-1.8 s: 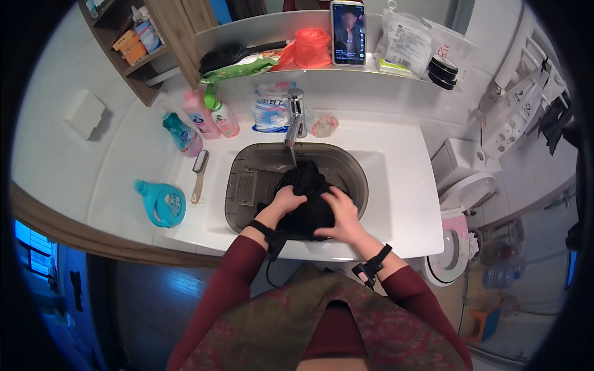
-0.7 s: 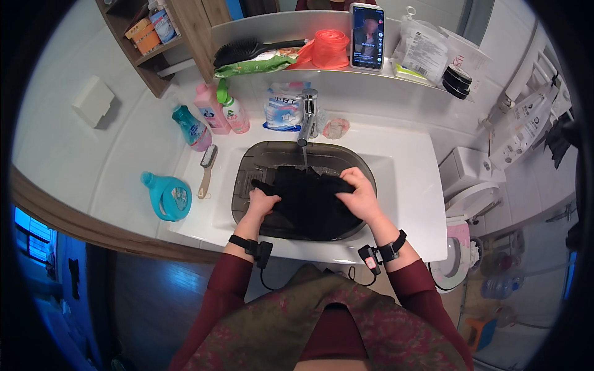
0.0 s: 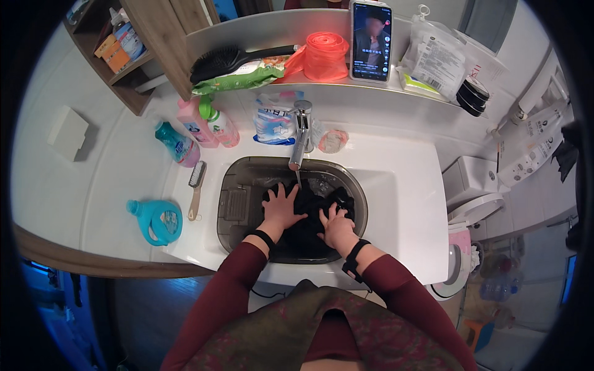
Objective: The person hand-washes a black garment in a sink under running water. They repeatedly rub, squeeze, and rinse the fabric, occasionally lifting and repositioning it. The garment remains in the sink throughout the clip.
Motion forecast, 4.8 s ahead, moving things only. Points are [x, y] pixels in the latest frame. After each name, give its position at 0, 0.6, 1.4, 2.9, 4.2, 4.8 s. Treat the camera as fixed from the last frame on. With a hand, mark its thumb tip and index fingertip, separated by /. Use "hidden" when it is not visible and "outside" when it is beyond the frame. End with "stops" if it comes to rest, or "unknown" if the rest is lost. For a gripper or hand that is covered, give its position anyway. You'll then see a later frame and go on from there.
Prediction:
black garment: [311, 215] [308, 213] [335, 223] [320, 210] [317, 216] [326, 224]
left hand: [304, 218]/[295, 185] [302, 207]/[264, 185] [319, 239]/[342, 229] [319, 225]/[306, 182] [319, 222]/[298, 189] [314, 262]/[310, 217]
right hand: [318, 236]/[321, 210] [324, 206]/[336, 198] [338, 207]/[338, 188] [323, 195]/[333, 193] [308, 206]/[305, 185] [327, 256]/[319, 235]

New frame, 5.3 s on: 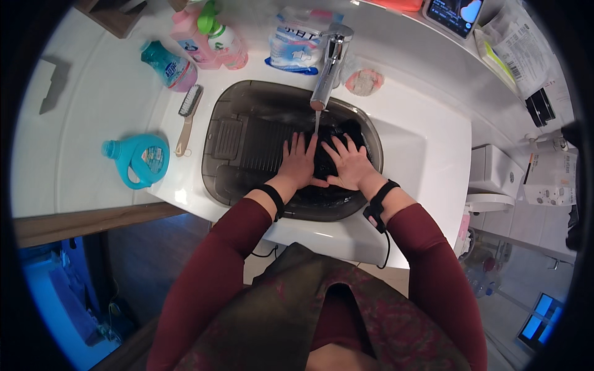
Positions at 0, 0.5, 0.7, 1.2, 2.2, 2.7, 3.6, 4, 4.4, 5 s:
black garment: [329, 158] [333, 159] [339, 159] [337, 157] [320, 174] [329, 158] [322, 171] [325, 163] [330, 162] [323, 165]
left hand: [325, 186]/[312, 134] [326, 187]/[314, 136] [328, 191]/[313, 139] [330, 194]/[310, 145] [297, 218]/[314, 159] [325, 187]/[331, 135] [300, 208]/[318, 160] [309, 207]/[322, 156] [322, 196]/[329, 141] [308, 207]/[320, 164]
right hand: [328, 181]/[325, 145] [328, 182]/[330, 146] [343, 184]/[376, 167] [350, 161]/[360, 161] [321, 210]/[338, 168] [332, 183]/[353, 141] [325, 218]/[338, 183] [334, 199]/[345, 168] [349, 183]/[349, 153] [328, 138]/[354, 139]

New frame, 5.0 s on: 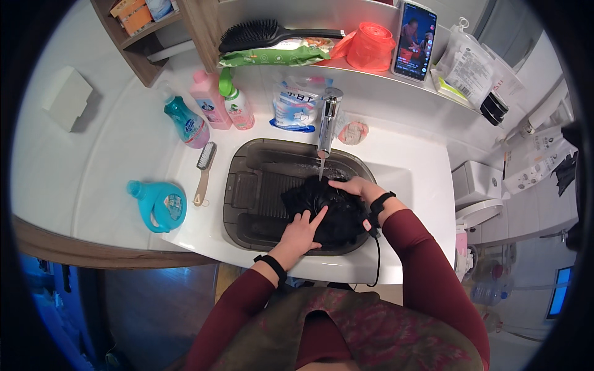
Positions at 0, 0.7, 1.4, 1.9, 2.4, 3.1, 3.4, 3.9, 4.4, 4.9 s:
black garment: [327, 209] [331, 200] [334, 195] [333, 201] [346, 217] [325, 202] [331, 203] [336, 209] [332, 209] [325, 206]
left hand: [318, 247]/[324, 206] [314, 228]/[309, 204] [324, 235]/[335, 193] [329, 226]/[329, 180] [326, 216]/[330, 200] [318, 236]/[325, 195] [321, 225]/[328, 179] [319, 220]/[332, 179] [322, 249]/[325, 203] [329, 218]/[317, 174]
right hand: [329, 185]/[350, 184] [347, 211]/[351, 195] [330, 226]/[334, 202] [349, 187]/[355, 179] [378, 213]/[370, 206] [332, 222]/[335, 194] [330, 201]/[338, 181] [340, 234]/[335, 217] [336, 233]/[340, 203] [333, 190]/[339, 187]

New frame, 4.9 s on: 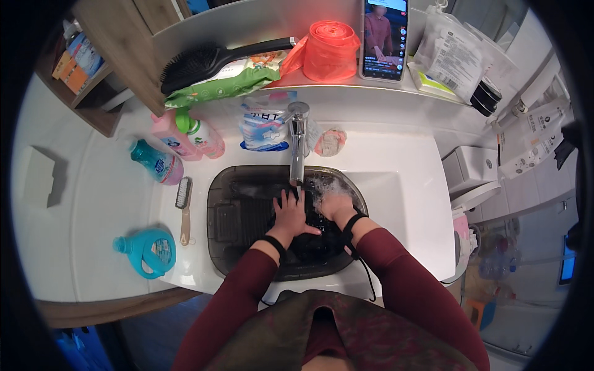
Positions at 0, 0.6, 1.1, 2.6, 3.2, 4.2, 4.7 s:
black garment: [314, 221] [322, 233] [315, 223] [313, 224] [325, 221] [318, 218] [326, 218]
left hand: [319, 233]/[300, 189] [301, 267]/[306, 225] [318, 248]/[306, 200] [312, 239]/[307, 205] [313, 239]/[313, 211] [311, 247]/[309, 198] [309, 233]/[311, 215]
right hand: [319, 203]/[326, 198] [332, 270]/[328, 249] [321, 220]/[329, 198] [323, 225]/[332, 200] [349, 214]/[354, 203] [317, 227]/[330, 201] [348, 210]/[349, 204]

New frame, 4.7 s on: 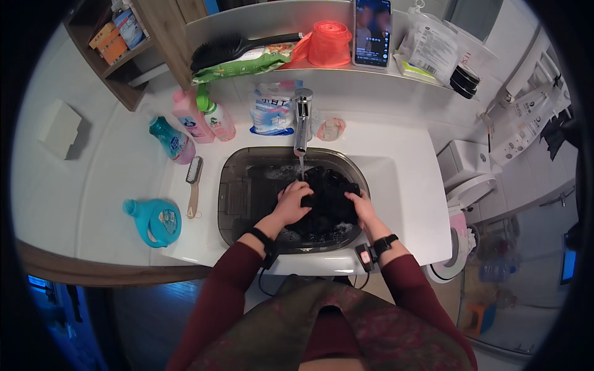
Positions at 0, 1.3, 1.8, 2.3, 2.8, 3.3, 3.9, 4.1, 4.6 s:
black garment: [326, 199] [321, 203] [324, 208] [319, 206] [321, 209] [321, 216] [321, 209] [323, 209] [314, 211]
left hand: [310, 212]/[312, 195] [318, 212]/[318, 176] [314, 256]/[315, 219] [313, 230]/[320, 189] [316, 241]/[322, 201] [320, 231]/[313, 188] [327, 219]/[315, 178] [329, 207]/[313, 171] [317, 202]/[286, 164]
right hand: [346, 193]/[348, 190] [328, 188]/[343, 182] [319, 248]/[326, 227] [322, 217]/[328, 200] [317, 176]/[327, 180] [339, 217]/[334, 205] [328, 212]/[331, 183] [324, 198]/[327, 173] [318, 179]/[313, 169]

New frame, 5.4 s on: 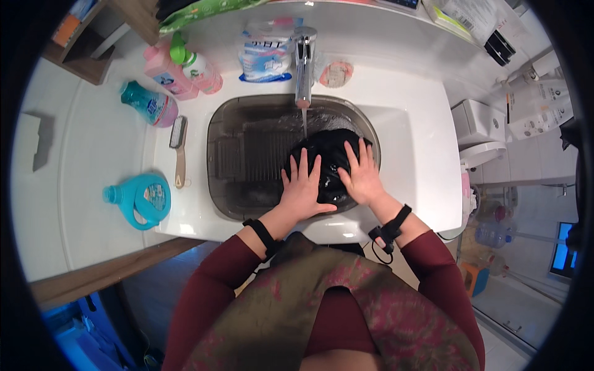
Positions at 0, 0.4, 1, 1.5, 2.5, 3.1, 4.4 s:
black garment: [329, 169] [326, 156] [317, 167] [325, 168] [325, 169] [323, 167] [335, 158]
left hand: [332, 211]/[318, 158] [333, 196]/[321, 146] [289, 149]/[278, 123] [326, 196]/[327, 161] [329, 171]/[319, 121] [312, 214]/[296, 165] [323, 181]/[341, 157]
right hand: [340, 171]/[348, 143] [335, 163]/[335, 134] [321, 153]/[304, 148] [321, 196]/[334, 159] [333, 144]/[335, 132] [327, 206]/[318, 181] [341, 132]/[354, 112]

